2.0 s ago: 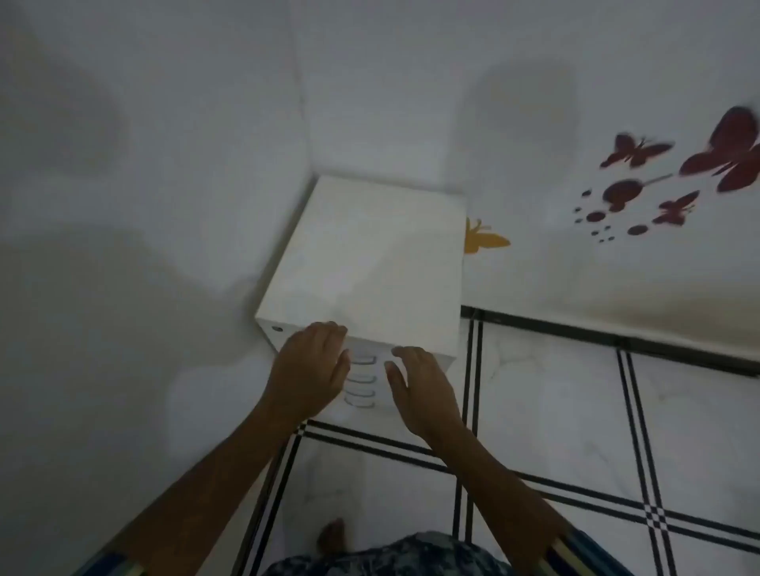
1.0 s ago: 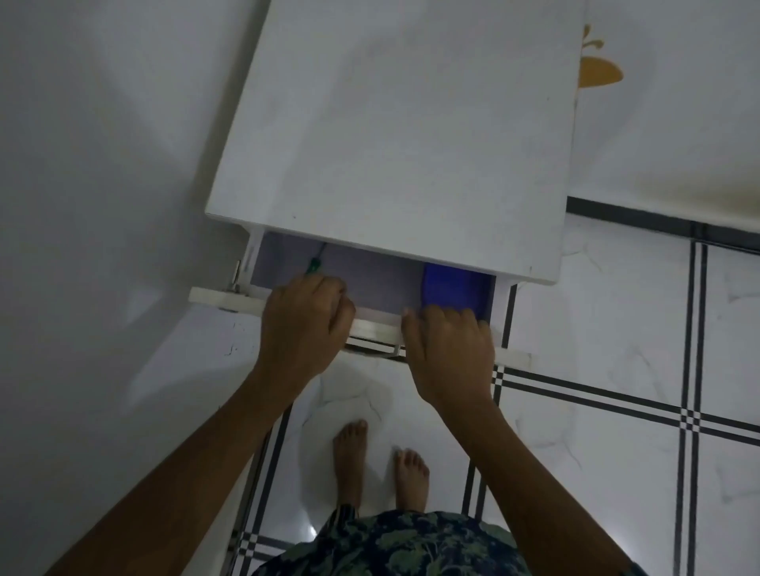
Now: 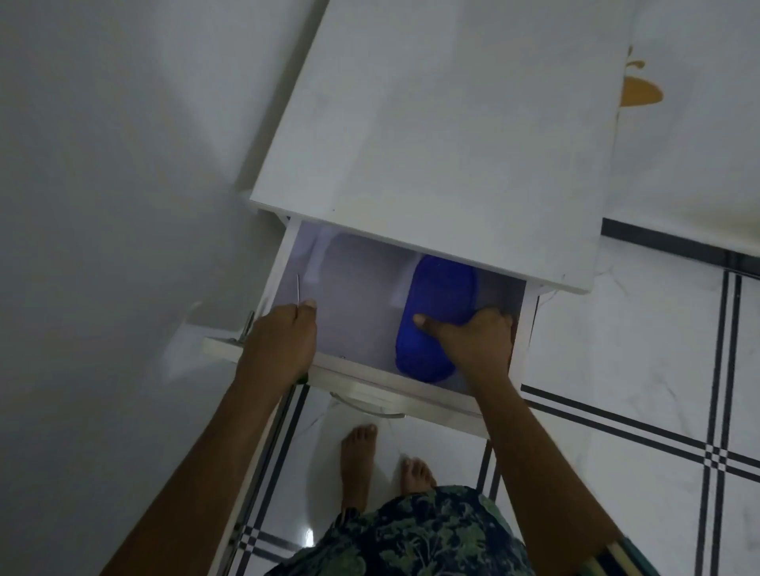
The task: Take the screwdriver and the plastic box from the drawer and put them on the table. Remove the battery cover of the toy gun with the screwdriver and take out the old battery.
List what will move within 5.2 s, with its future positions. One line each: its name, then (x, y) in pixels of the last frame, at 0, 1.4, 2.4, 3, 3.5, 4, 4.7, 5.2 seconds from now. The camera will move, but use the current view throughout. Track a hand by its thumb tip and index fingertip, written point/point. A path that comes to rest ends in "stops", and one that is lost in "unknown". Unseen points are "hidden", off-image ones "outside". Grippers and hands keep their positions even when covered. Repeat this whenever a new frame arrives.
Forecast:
green-handled screwdriver: (298, 297) (368, 273) hidden hidden hidden outside outside outside
plastic box with blue lid: (435, 318) (507, 286) hidden hidden hidden outside outside outside
left hand: (308, 295)/(312, 341) (372, 242)/(391, 275) unknown
right hand: (415, 317)/(463, 317) (539, 286)/(530, 265) unknown

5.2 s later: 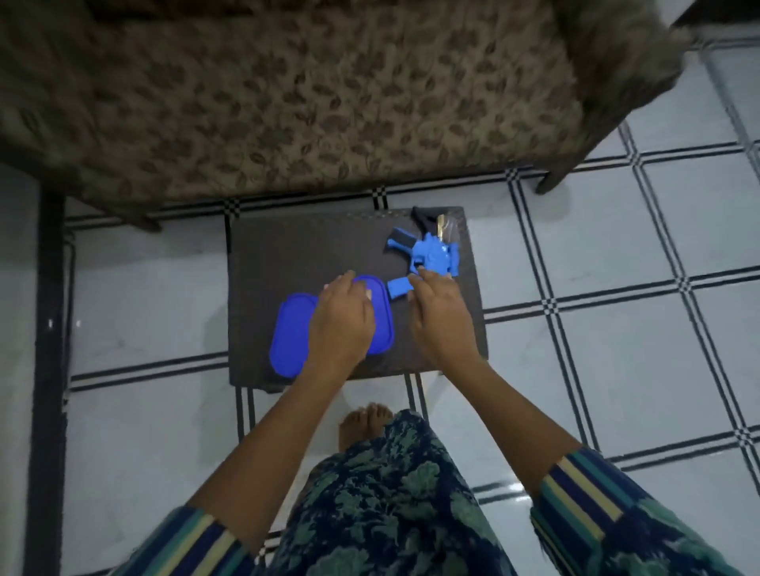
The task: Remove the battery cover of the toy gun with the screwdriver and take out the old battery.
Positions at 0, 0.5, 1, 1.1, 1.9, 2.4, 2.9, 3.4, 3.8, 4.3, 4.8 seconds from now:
left hand: (362, 293)/(359, 291) (521, 292)/(492, 299) (643, 195)/(616, 207) (633, 167)/(605, 183) (468, 24)/(462, 57) (449, 111)/(466, 122) (425, 191)/(442, 190) (418, 205)/(426, 208) (437, 219)/(439, 223) (405, 280)/(405, 285) (409, 262)/(416, 274)
right hand: (413, 298)/(415, 282) (583, 305)/(562, 295) (688, 220)/(669, 212) (675, 187)/(655, 180) (500, 0)/(492, 19) (433, 62)/(416, 82) (401, 162)/(392, 184) (394, 196)/(392, 214) (399, 219)/(398, 234) (382, 286)/(380, 301) (380, 265)/(375, 281)

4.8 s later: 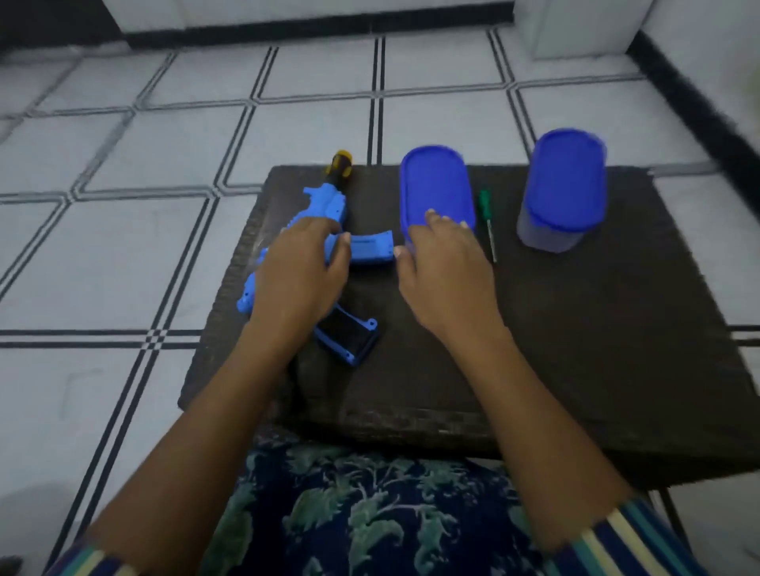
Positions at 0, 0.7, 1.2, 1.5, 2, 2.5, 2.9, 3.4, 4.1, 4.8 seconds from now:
green-handled screwdriver: (488, 219) (488, 219) (488, 219) (484, 220) (458, 311) (421, 291) (379, 257) (378, 274) (373, 277) (368, 285)
left hand: (345, 235)/(336, 227) (424, 316)/(413, 305) (394, 298)/(390, 293) (390, 297)/(390, 290) (369, 316)/(371, 308) (364, 331)/(373, 308) (354, 366)/(371, 311) (354, 366)/(368, 310) (355, 370)/(368, 312) (351, 334)/(365, 316)
right hand: (404, 248)/(417, 234) (470, 298)/(471, 298) (475, 265)/(479, 232) (471, 271)/(470, 260) (461, 276)/(487, 280) (413, 265)/(425, 271) (361, 231)/(375, 205) (356, 255)/(363, 227) (349, 257)/(353, 223) (348, 261)/(351, 244)

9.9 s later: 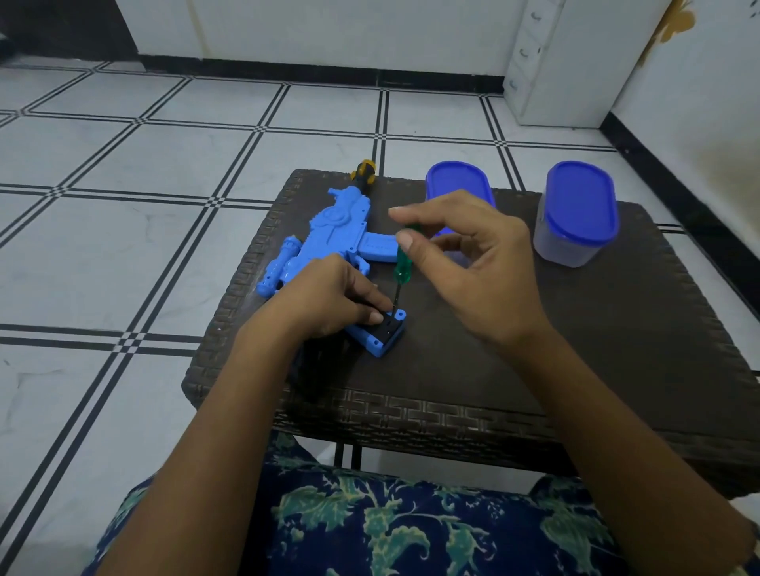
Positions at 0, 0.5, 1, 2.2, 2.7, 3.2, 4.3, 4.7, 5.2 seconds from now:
green-handled screwdriver: (403, 271) (407, 267) (401, 267) (418, 256) (407, 268) (402, 269) (450, 238) (503, 262) (510, 319)
tiny metal screw: hidden hidden hidden hidden hidden hidden (419, 302) (443, 296) (443, 296)
left hand: (380, 322)/(395, 309) (380, 319)/(394, 305) (380, 319)/(395, 307) (378, 321)/(394, 303) (381, 319)/(396, 307) (381, 320)/(395, 308) (378, 320)/(394, 303) (409, 308)/(409, 281) (424, 332)/(418, 279)
right hand: (405, 236)/(396, 216) (414, 232)/(410, 208) (401, 235)/(401, 212) (430, 216)/(433, 190) (412, 233)/(413, 206) (406, 234)/(408, 211) (454, 202)/(473, 170) (510, 245)/(541, 230) (523, 335)/(526, 298)

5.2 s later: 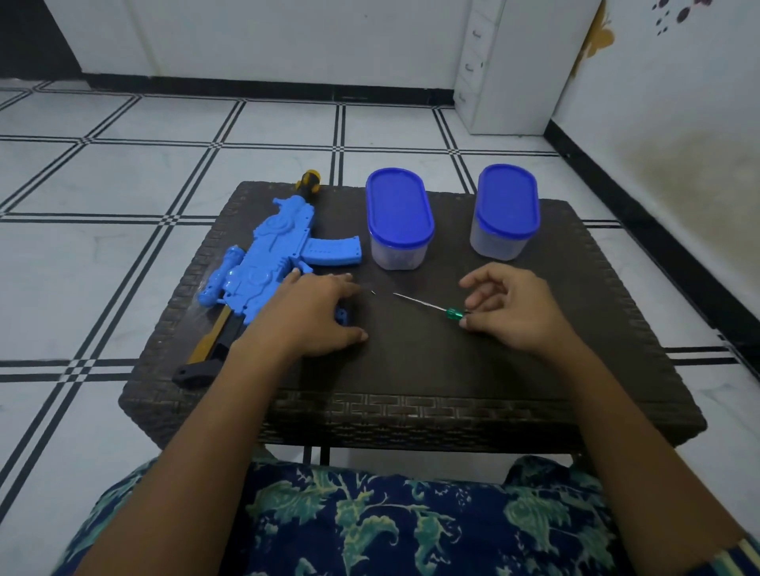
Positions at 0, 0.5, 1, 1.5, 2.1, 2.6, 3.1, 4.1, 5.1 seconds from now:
green-handled screwdriver: (446, 311) (467, 327) (467, 327) (467, 327) (467, 327) (467, 327) (467, 327) (414, 273) (349, 266)
black battery cover: (319, 326) (319, 326) (319, 321) (328, 321) (323, 317) (327, 299) (348, 286) (357, 321) (357, 321)
left hand: (367, 330)/(361, 280) (350, 338)/(309, 313) (340, 334)/(299, 312) (351, 330)/(302, 308) (344, 334)/(298, 318) (339, 297)/(298, 316) (351, 272)/(331, 307) (329, 348)/(327, 289) (336, 341)/(334, 286)
right hand: (460, 325)/(460, 291) (360, 330)/(342, 301) (348, 331)/(327, 309) (355, 330)/(335, 311) (347, 320)/(327, 305) (347, 297)/(331, 274) (338, 300)/(345, 282) (418, 258)/(408, 264) (335, 250)/(347, 260)

